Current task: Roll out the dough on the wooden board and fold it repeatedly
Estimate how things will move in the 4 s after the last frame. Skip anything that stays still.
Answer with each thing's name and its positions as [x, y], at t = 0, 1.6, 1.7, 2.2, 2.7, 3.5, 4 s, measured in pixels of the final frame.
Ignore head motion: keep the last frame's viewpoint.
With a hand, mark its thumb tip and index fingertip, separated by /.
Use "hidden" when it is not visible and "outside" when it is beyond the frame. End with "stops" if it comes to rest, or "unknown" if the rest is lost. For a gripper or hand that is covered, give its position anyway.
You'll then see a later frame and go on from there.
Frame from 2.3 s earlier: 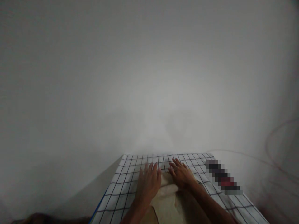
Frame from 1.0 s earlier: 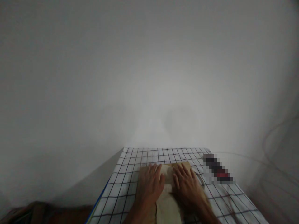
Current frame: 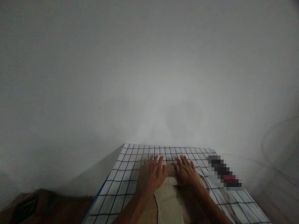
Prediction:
wooden rolling pin: [171, 181] [168, 172] [168, 174] [167, 188] [163, 208] [170, 173] [170, 169]
sheet of pale dough: [167, 200] [163, 188] [164, 190] [164, 199] [162, 196] [163, 193] [163, 185]
left hand: [162, 166]/[163, 158] [161, 155]/[160, 159] [161, 157]/[161, 159] [159, 179]/[163, 170] [149, 211]/[158, 194] [163, 157]/[165, 157] unknown

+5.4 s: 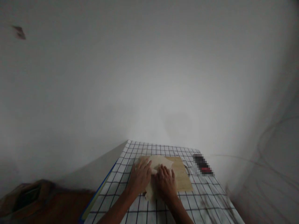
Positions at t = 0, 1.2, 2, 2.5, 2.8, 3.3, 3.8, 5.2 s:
wooden rolling pin: [154, 172] [178, 158] [180, 156] [201, 159] [202, 160] [195, 158] [174, 170] [179, 175]
sheet of pale dough: [154, 174] [155, 176] [154, 171] [178, 146] [160, 165] [159, 165] [161, 167] [159, 167]
left hand: [150, 170]/[153, 162] [146, 176]/[151, 170] [162, 160]/[157, 158] [177, 133]/[173, 137] [151, 152]/[151, 151] [166, 177]/[167, 167] [167, 153]/[169, 154] [176, 168]/[177, 161]
right hand: [157, 174]/[158, 167] [183, 169]/[183, 165] [185, 166]/[184, 163] [199, 167]/[196, 167] [200, 167]/[195, 168] [195, 166]/[190, 170] [183, 178]/[180, 178] [188, 175]/[187, 174]

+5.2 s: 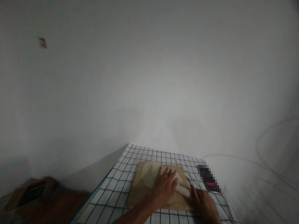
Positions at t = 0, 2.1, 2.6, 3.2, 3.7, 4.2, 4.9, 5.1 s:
wooden rolling pin: [180, 189] [174, 175] [172, 181] [172, 194] [170, 195] [179, 190] [198, 196] [198, 196]
sheet of pale dough: [158, 176] [160, 182] [159, 177] [158, 178] [161, 177] [157, 179] [170, 174] [165, 168]
left hand: [176, 180]/[178, 171] [167, 165]/[169, 160] [166, 173]/[167, 165] [169, 202]/[170, 183] [150, 176]/[151, 169] [151, 168]/[150, 168] [178, 150]/[177, 153] [165, 145]/[165, 147]
right hand: [191, 190]/[190, 188] [185, 174]/[183, 168] [183, 177]/[179, 173] [184, 193]/[179, 187] [190, 190]/[189, 195] [198, 188]/[194, 196] [210, 188]/[203, 200] [210, 188]/[203, 200]

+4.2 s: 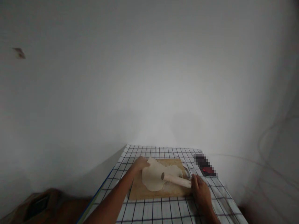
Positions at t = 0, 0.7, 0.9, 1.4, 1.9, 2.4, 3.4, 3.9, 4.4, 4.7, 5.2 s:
wooden rolling pin: [178, 180] [195, 182] [195, 183] [190, 182] [191, 182] [190, 182] [190, 183] [190, 184] [184, 184] [173, 186] [161, 181]
sheet of pale dough: [157, 174] [165, 166] [162, 162] [160, 176] [162, 177] [160, 175] [160, 176] [160, 177] [157, 176] stops
left hand: [149, 165]/[149, 164] [170, 144]/[171, 146] [159, 141]/[160, 143] [166, 176]/[165, 165] [165, 163]/[164, 157] [168, 168]/[164, 160] [165, 177]/[157, 168] [166, 193]/[161, 181] [164, 201]/[161, 185] outside/[165, 215] [149, 177]/[152, 170]
right hand: [194, 175]/[192, 184] [205, 174]/[199, 186] [205, 174]/[199, 185] [201, 172]/[197, 185] [201, 172]/[197, 185] [201, 173]/[197, 186] [201, 174]/[197, 185] [201, 174]/[197, 187] [197, 175]/[194, 187] [185, 183]/[188, 176] [170, 166]/[174, 172]

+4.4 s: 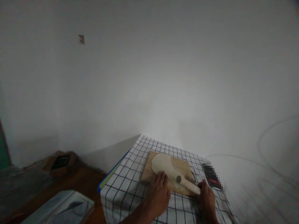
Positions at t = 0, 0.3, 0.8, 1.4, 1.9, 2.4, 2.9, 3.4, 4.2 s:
wooden rolling pin: [189, 185] [176, 183] [169, 175] [168, 171] [170, 165] [171, 163] [170, 164] [168, 167] [165, 175]
left hand: [171, 192]/[169, 178] [164, 218]/[168, 204] [160, 167]/[162, 163] [165, 158]/[165, 155] [169, 152]/[169, 152] [171, 147]/[169, 148] [171, 149]/[168, 152] [168, 155]/[167, 152] [162, 170]/[163, 163]
right hand: [204, 181]/[198, 191] [190, 184]/[193, 179] [179, 164]/[181, 171] [179, 162]/[179, 163] [179, 155]/[179, 157] [181, 151]/[179, 153] [179, 154]/[178, 155] [177, 159]/[177, 161] [173, 178]/[170, 173]

